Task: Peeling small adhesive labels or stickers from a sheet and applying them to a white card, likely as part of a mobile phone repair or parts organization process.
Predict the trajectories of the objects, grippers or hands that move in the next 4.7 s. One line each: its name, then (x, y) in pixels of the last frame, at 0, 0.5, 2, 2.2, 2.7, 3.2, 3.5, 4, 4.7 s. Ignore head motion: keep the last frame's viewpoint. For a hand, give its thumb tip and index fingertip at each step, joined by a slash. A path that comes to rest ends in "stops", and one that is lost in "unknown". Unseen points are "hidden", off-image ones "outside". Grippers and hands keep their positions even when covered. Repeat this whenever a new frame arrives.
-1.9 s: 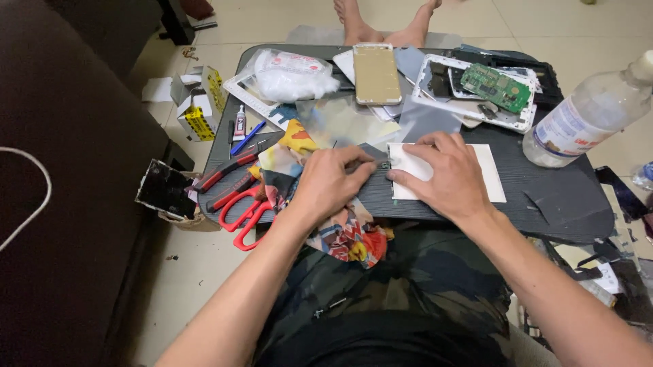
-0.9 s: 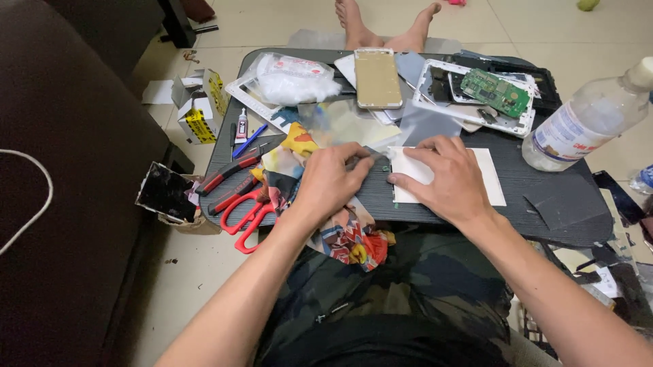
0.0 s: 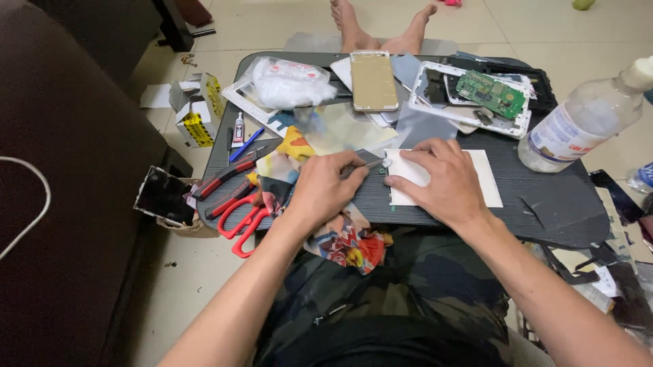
metal tweezers: (369, 165) (367, 156) (367, 157) (369, 166) (369, 158) (368, 157) (370, 164) (368, 178) (370, 179)
left hand: (360, 171)/(364, 167) (362, 162)/(364, 159) (365, 162)/(366, 159) (364, 171)/(366, 167) (367, 165)/(366, 160) (367, 164)/(365, 159) (365, 172)/(365, 170) (364, 186)/(363, 182) (363, 184)/(364, 181)

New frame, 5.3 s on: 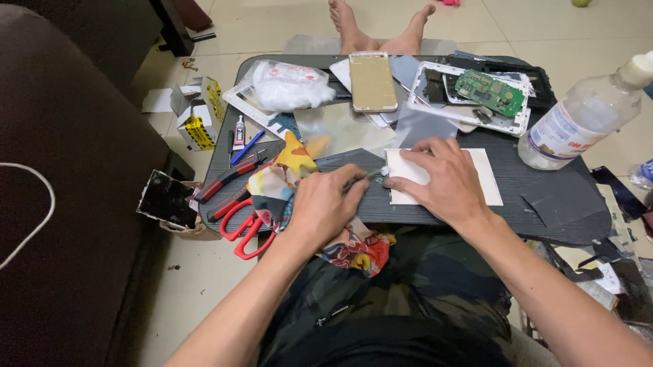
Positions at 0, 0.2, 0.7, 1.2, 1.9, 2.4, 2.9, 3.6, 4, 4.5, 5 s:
left hand: (361, 184)/(363, 180) (360, 174)/(363, 170) (359, 186)/(361, 184) (359, 177)/(361, 166) (364, 176)/(367, 165) (359, 177)/(363, 168) (362, 178)/(366, 169) (359, 182)/(366, 174) (360, 177)/(366, 170) (361, 179)/(367, 171) (361, 185)/(365, 179)
right hand: (387, 181)/(403, 155) (387, 181)/(403, 154) (387, 181)/(402, 155) (387, 180)/(403, 154) (399, 170)/(402, 163) (398, 176)/(404, 162) (389, 182)/(400, 158) stops

